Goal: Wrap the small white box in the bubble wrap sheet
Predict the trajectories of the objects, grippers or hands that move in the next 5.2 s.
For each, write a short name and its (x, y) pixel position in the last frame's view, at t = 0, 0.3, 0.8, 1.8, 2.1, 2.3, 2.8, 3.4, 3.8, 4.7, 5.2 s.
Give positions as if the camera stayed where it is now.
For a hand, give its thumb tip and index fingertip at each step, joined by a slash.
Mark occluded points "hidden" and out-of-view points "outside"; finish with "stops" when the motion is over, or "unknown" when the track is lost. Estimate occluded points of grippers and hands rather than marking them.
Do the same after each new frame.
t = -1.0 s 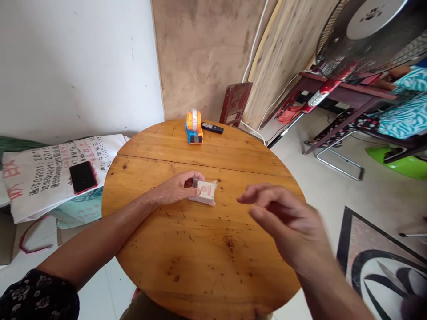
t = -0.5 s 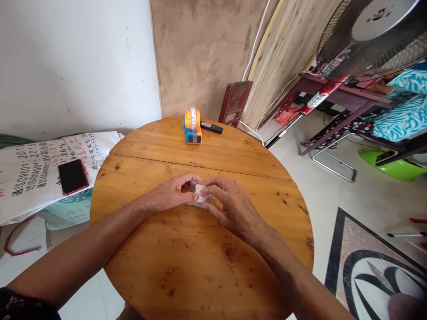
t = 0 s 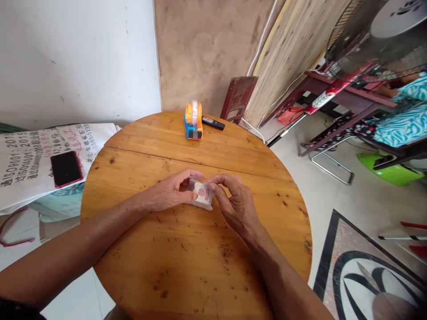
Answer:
small white box with red logo: (202, 195) (201, 196) (200, 195) (199, 194) (199, 194) (199, 194) (200, 195) (202, 194) (200, 192) (208, 199) (205, 210)
bubble wrap sheet: (201, 194) (200, 195) (199, 194) (198, 193) (197, 194) (197, 194) (198, 193) (199, 192) (199, 191) (206, 195) (209, 199)
left hand: (199, 197)/(205, 181) (199, 197)/(205, 185) (199, 195)/(204, 186) (197, 195)/(203, 180) (197, 195)/(203, 179) (196, 195)/(203, 178) (197, 196)/(203, 179) (192, 192)/(196, 172) (199, 197)/(199, 174) (200, 209)/(210, 170) (204, 222)/(214, 185)
right hand: (212, 184)/(208, 187) (208, 188)/(205, 191) (207, 191)/(202, 189) (206, 191)/(202, 188) (206, 192)/(201, 189) (206, 193)/(200, 189) (209, 195)/(205, 187) (204, 201)/(207, 187) (204, 196)/(203, 193) (234, 177)/(227, 181) (244, 165)/(239, 171)

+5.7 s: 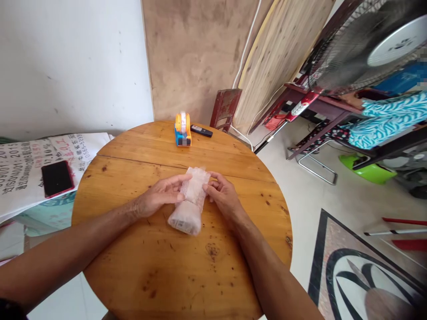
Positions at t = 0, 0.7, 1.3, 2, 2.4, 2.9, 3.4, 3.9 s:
small white box with red logo: (186, 219) (190, 215) (190, 202) (190, 202) (190, 202) (190, 202) (190, 202) (194, 202)
bubble wrap sheet: (190, 201) (194, 202) (199, 187) (197, 190) (191, 184) (190, 188) (186, 211) (182, 208)
left hand: (185, 196)/(194, 177) (181, 191)/(198, 181) (186, 188)/(183, 176) (191, 186)/(187, 181) (173, 166)/(167, 169) (174, 189)/(174, 167) (177, 205)/(179, 197) (184, 227)/(191, 180)
right hand: (204, 185)/(205, 174) (202, 182)/(205, 190) (211, 179)/(208, 175) (208, 179)/(200, 180) (217, 178)/(219, 180) (217, 179)/(206, 180) (202, 212)/(207, 213) (197, 213)/(192, 192)

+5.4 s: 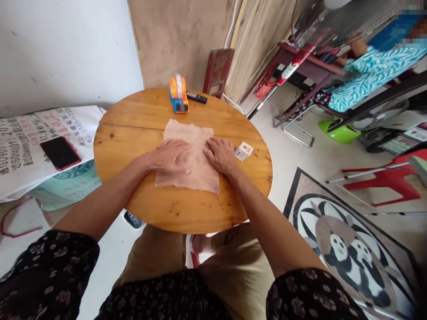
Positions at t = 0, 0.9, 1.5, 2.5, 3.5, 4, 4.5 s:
left hand: (188, 172)/(192, 148) (187, 167)/(190, 145) (187, 169)/(191, 144) (187, 171)/(192, 143) (196, 159)/(197, 136) (194, 155)/(192, 134) (193, 156)/(192, 139)
right hand: (205, 149)/(207, 142) (205, 148)/(206, 142) (209, 146)/(208, 142) (212, 147)/(212, 141) (209, 140)/(206, 138) (200, 144)/(201, 133) (202, 144)/(202, 134)

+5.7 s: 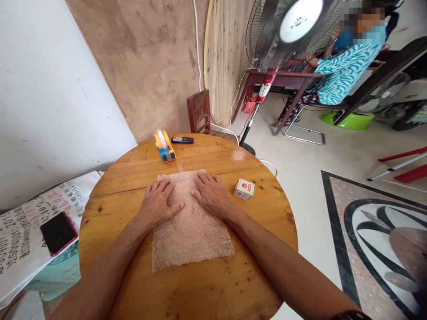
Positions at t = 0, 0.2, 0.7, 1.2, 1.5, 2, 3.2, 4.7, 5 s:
small white box with red logo: (244, 189) (244, 189) (244, 189) (244, 189) (244, 189) hidden (185, 208) stops
bubble wrap sheet: (188, 220) (188, 216) (186, 215) stops
left hand: (180, 202)/(175, 186) (180, 200)/(174, 184) (179, 200)/(174, 183) (183, 206)/(179, 185) (189, 224)/(190, 194) (189, 224)/(188, 195) (170, 208)/(181, 185) (168, 206)/(180, 187) (166, 202)/(178, 186)
right hand: (192, 191)/(194, 180) (192, 189)/(194, 179) (190, 193)/(190, 183) (190, 192)/(190, 181) (192, 191)/(190, 181) (214, 188)/(210, 173) (194, 216)/(185, 199) (191, 219)/(183, 200) (192, 219)/(183, 199)

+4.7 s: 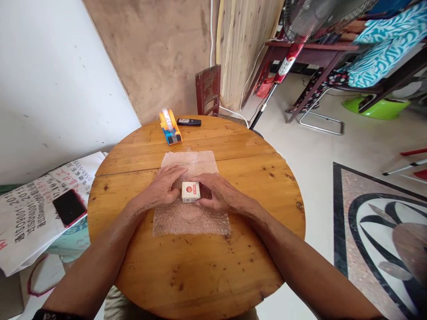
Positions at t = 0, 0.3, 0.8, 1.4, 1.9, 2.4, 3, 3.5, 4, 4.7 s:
bubble wrap sheet: (191, 196) (191, 195) (194, 195) (194, 182) (192, 177) (191, 179) (191, 177) (190, 178) (190, 180) (186, 181)
left hand: (175, 189)/(187, 171) (172, 185)/(184, 170) (180, 238)/(186, 226) (184, 209)/(186, 211) (189, 191)/(187, 194) (188, 190)/(187, 191) (189, 188)/(189, 182) (190, 190)/(186, 191) (192, 190)/(188, 192) (193, 190)/(190, 179)
right hand: (197, 202)/(189, 184) (199, 202)/(189, 182) (199, 204)/(191, 184) (203, 195)/(197, 183) (201, 191)/(204, 190) (203, 187)/(203, 187) (204, 181)/(200, 180) (201, 187)/(203, 187) (201, 184)/(204, 187) (194, 197)/(185, 180)

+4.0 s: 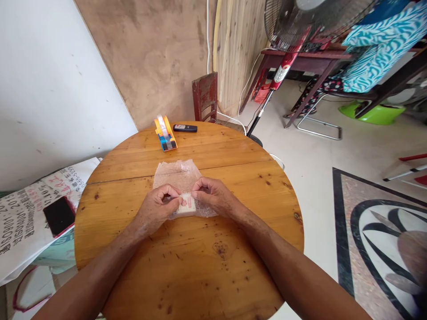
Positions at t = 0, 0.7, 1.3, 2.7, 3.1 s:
bubble wrap sheet: (181, 188) (178, 190) (182, 188) (186, 186) (193, 182)
left hand: (183, 200)/(179, 202) (184, 199)/(183, 188) (186, 199)/(187, 189) (175, 204)/(164, 206) (186, 204)/(182, 205)
right hand: (193, 193)/(197, 195) (185, 207)/(177, 188) (186, 200)/(181, 196) (181, 212)/(178, 203) (184, 210)/(178, 191)

